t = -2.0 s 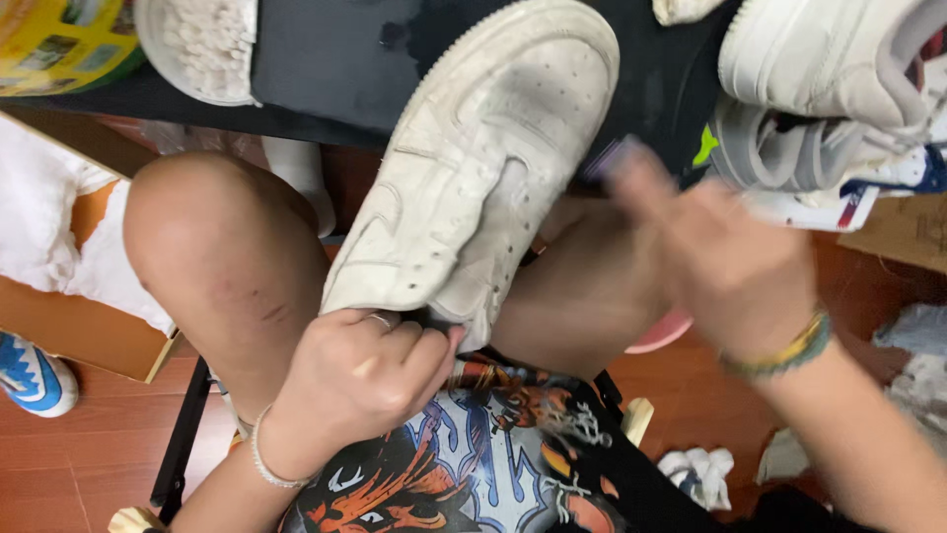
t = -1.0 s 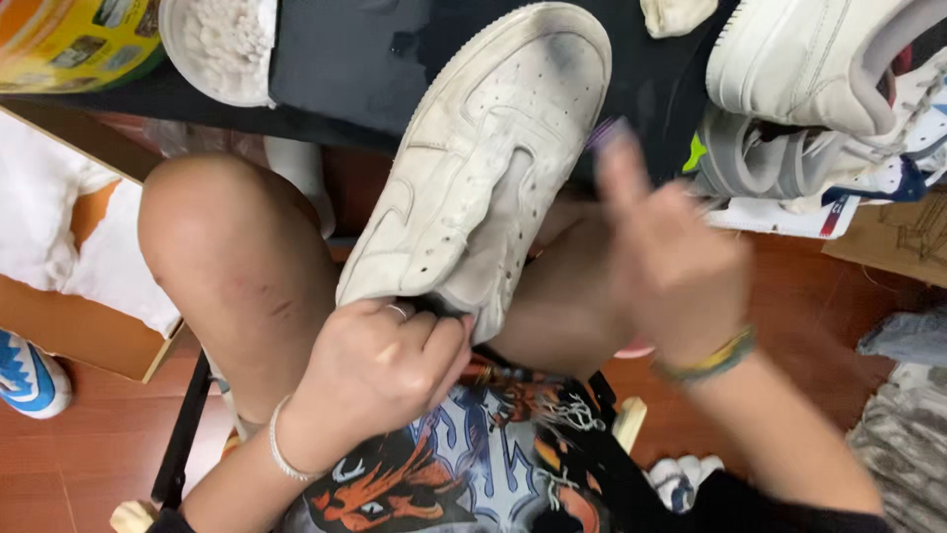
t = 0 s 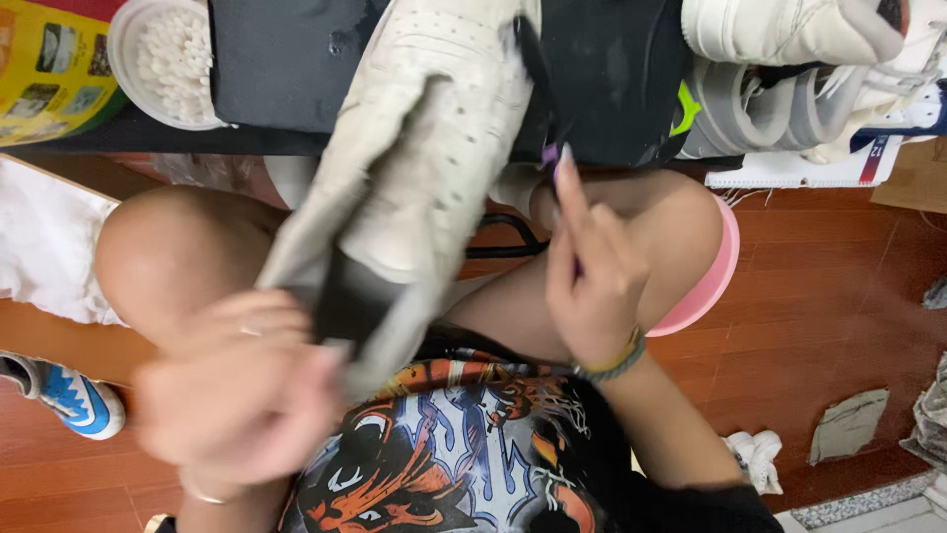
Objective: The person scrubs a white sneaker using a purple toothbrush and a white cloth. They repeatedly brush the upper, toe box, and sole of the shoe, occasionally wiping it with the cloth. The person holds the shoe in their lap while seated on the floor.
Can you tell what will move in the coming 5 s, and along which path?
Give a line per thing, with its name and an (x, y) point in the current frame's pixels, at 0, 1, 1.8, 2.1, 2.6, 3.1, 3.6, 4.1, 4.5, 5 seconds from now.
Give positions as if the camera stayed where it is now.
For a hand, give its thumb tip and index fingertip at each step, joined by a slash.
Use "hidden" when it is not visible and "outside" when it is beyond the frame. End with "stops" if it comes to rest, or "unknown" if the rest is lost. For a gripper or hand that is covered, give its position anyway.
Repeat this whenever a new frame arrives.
white sneaker without laces: (414, 170) (329, 138) (310, 139) (324, 143) (328, 137) (327, 139) (356, 173) (361, 180) (354, 171) (371, 161)
purple and black toothbrush: (552, 148) (415, 261) (479, 161) (394, 330) (461, 218) (434, 281) (449, 313) (457, 285) stops
left hand: (319, 330)/(302, 378) (179, 164)/(213, 184) (175, 153)/(214, 171) (178, 150)/(218, 166) (190, 151)/(225, 163) (188, 143)/(216, 160) (250, 219)/(297, 223) (289, 246)/(309, 227) (292, 223)/(317, 215) (313, 238)/(328, 223)
right hand: (570, 223)/(568, 164) (456, 278)/(435, 248) (513, 220)/(488, 181) (450, 339)/(409, 319) (499, 262)/(460, 228) (481, 319)/(441, 295) (478, 361)/(462, 307) (480, 337)/(476, 295) (470, 331)/(471, 290) (476, 334)/(468, 291)

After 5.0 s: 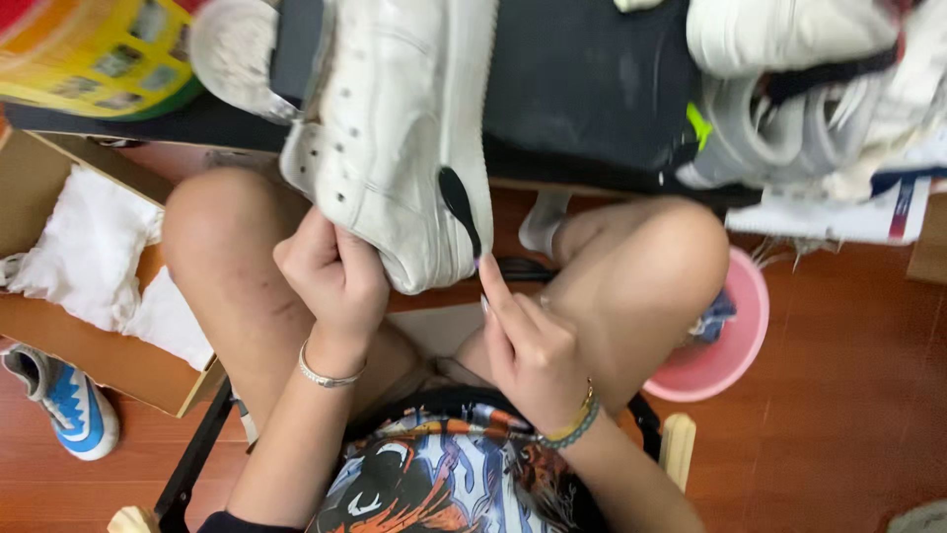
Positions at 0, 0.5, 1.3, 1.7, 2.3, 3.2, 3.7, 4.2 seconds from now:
white sneaker without laces: (402, 126) (478, 89) (408, 77) (404, 66) (389, 57) (367, 44) (399, 64) (382, 41)
purple and black toothbrush: (478, 258) (607, 234) outside stops
stained white cloth: (636, 4) (636, 4) outside outside outside (490, 157) (537, 268) outside
left hand: (340, 197)/(356, 186) (351, 211)/(356, 235) (430, 259)/(402, 274) (444, 257)/(408, 277) (440, 248)/(398, 285) (472, 245)/(446, 260) (441, 236)/(417, 249) (421, 185)/(409, 180)
right hand: (496, 314)/(489, 264) (598, 284)/(603, 239) outside unknown

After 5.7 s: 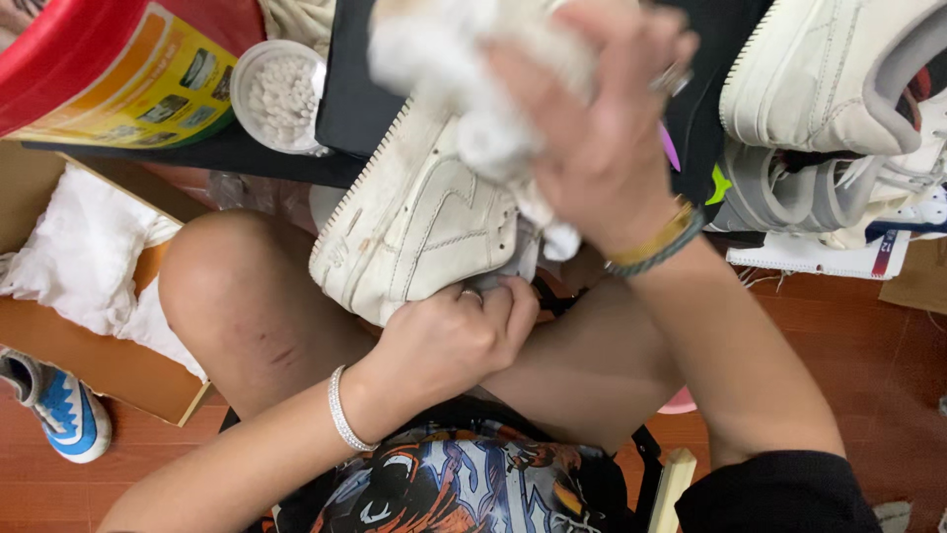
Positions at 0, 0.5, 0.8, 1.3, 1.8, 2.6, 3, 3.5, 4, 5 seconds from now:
white sneaker without laces: (432, 200) (454, 152) (459, 154) (452, 171) (448, 154) (507, 54) (515, 38) outside outside outside
purple and black toothbrush: (669, 145) (669, 145) (669, 145) (669, 145) (669, 145) (669, 145) (651, 148) outside outside outside
stained white cloth: (473, 74) (417, 129) (536, 79) (717, 2) stops
left hand: (489, 312)/(500, 284) (499, 312)/(511, 290) (468, 319)/(486, 287) (401, 316)/(427, 279) (384, 286)/(405, 254) (332, 106)/(340, 51) outside outside outside outside
right hand: (512, 141)/(521, 82) (452, 203)/(432, 140) unknown

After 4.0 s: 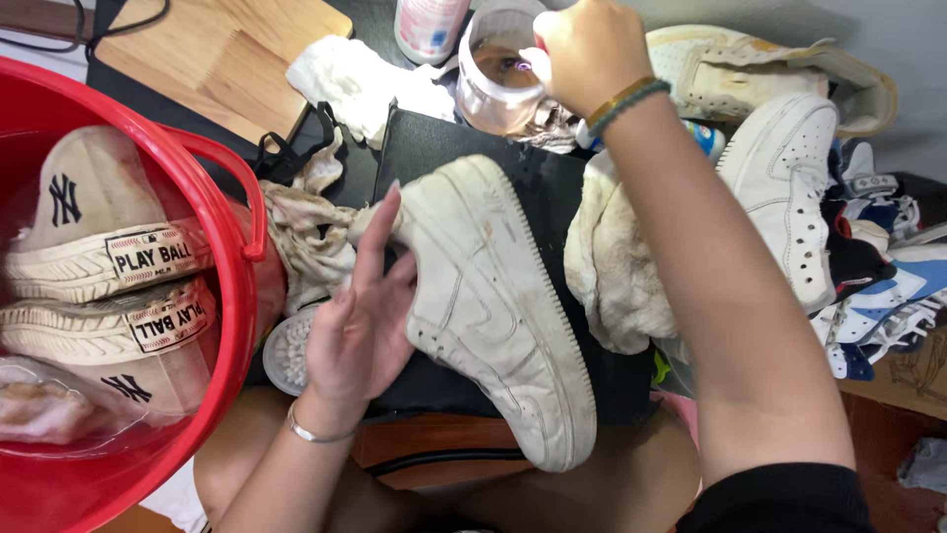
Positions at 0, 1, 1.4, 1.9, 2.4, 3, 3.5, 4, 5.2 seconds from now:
white sneaker without laces: (491, 303) (485, 314) (492, 404) (479, 416) (489, 399) (487, 375) (490, 372) (488, 375) (498, 389)
purple and black toothbrush: (525, 64) (629, 284) (570, 404) (559, 435) (592, 406) (612, 358) (582, 452) (618, 359) (587, 391)
left hand: (341, 290)/(398, 196) (358, 249)/(399, 175) (416, 277)/(472, 234) (423, 296)/(477, 240) (415, 278)/(468, 235) (419, 264)/(468, 230) (424, 260)/(470, 229) (423, 264)/(473, 232) (391, 287)/(465, 244)
right hand: (532, 57)/(548, 49) (730, 282)/(709, 294) (636, 414)/(634, 393) (595, 425)/(607, 427) (623, 405)/(639, 414) (617, 395)/(645, 407) (610, 447)/(639, 461) (630, 382)/(649, 398) (605, 415)/(641, 431)

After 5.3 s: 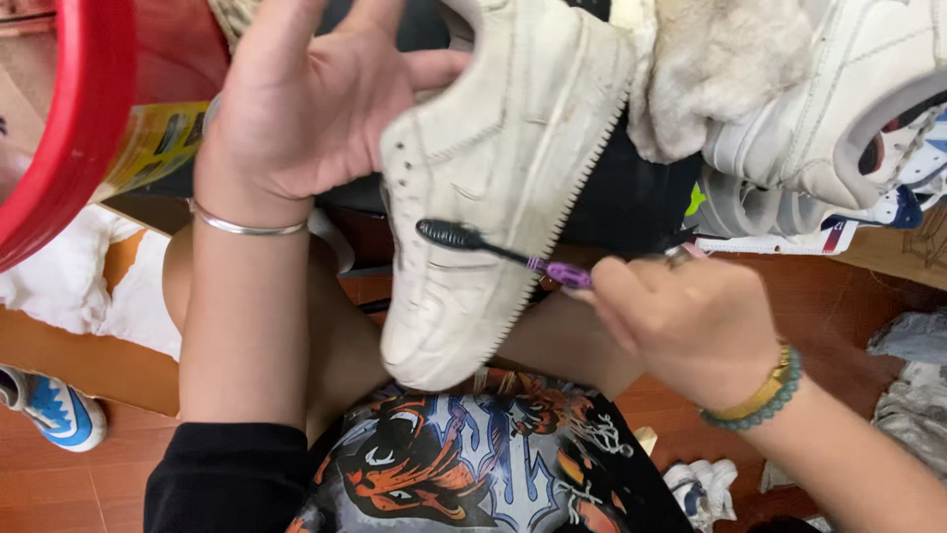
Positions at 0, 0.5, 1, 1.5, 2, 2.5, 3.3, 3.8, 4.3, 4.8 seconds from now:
white sneaker without laces: (491, 178) (488, 186) (491, 197) (475, 201) (471, 196) (468, 196) (470, 188) stops
purple and black toothbrush: (550, 269) (545, 235) (575, 178) (645, 142) (631, 156) (618, 192) (600, 243) (626, 235) (622, 186) (621, 169)
right hand: (605, 262)/(642, 281) (609, 226)/(658, 232) (614, 196)/(680, 208) (650, 194)/(684, 212) (631, 214)/(662, 233) (621, 246)/(662, 263) (618, 270)/(645, 280) (622, 263)/(631, 205) (629, 223)/(621, 185) (629, 201)/(612, 190)

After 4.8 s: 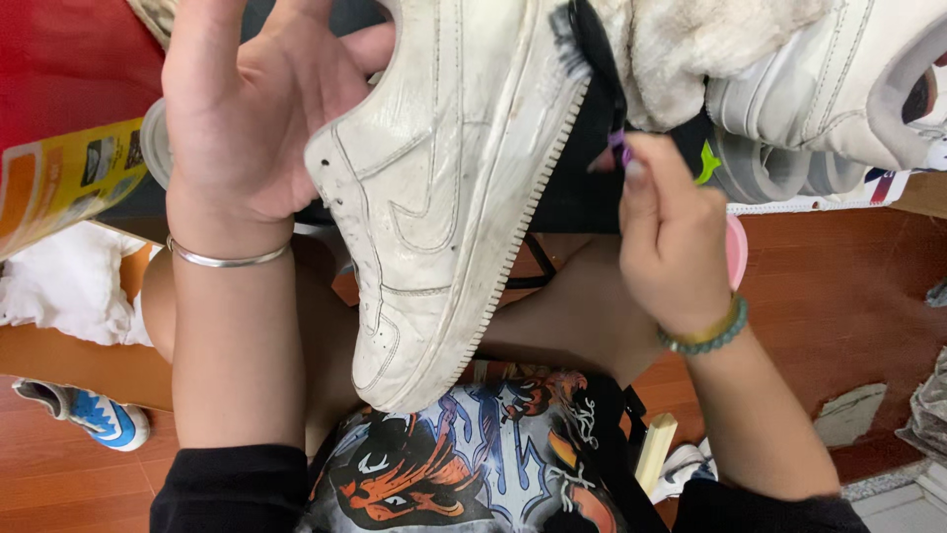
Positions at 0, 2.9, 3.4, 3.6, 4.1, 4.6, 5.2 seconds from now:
white sneaker without laces: (441, 192) hidden hidden hidden (382, 145) (386, 137) (391, 151)
purple and black toothbrush: (617, 142) (565, 307) (586, 336) (587, 332) (603, 327) (561, 315) (558, 281)
right hand: (628, 178)/(608, 167) (599, 322)/(581, 299) (635, 356)/(611, 328) (606, 344)/(591, 318) (605, 353)/(604, 321) (578, 330)/(577, 311) (578, 313)/(586, 300)

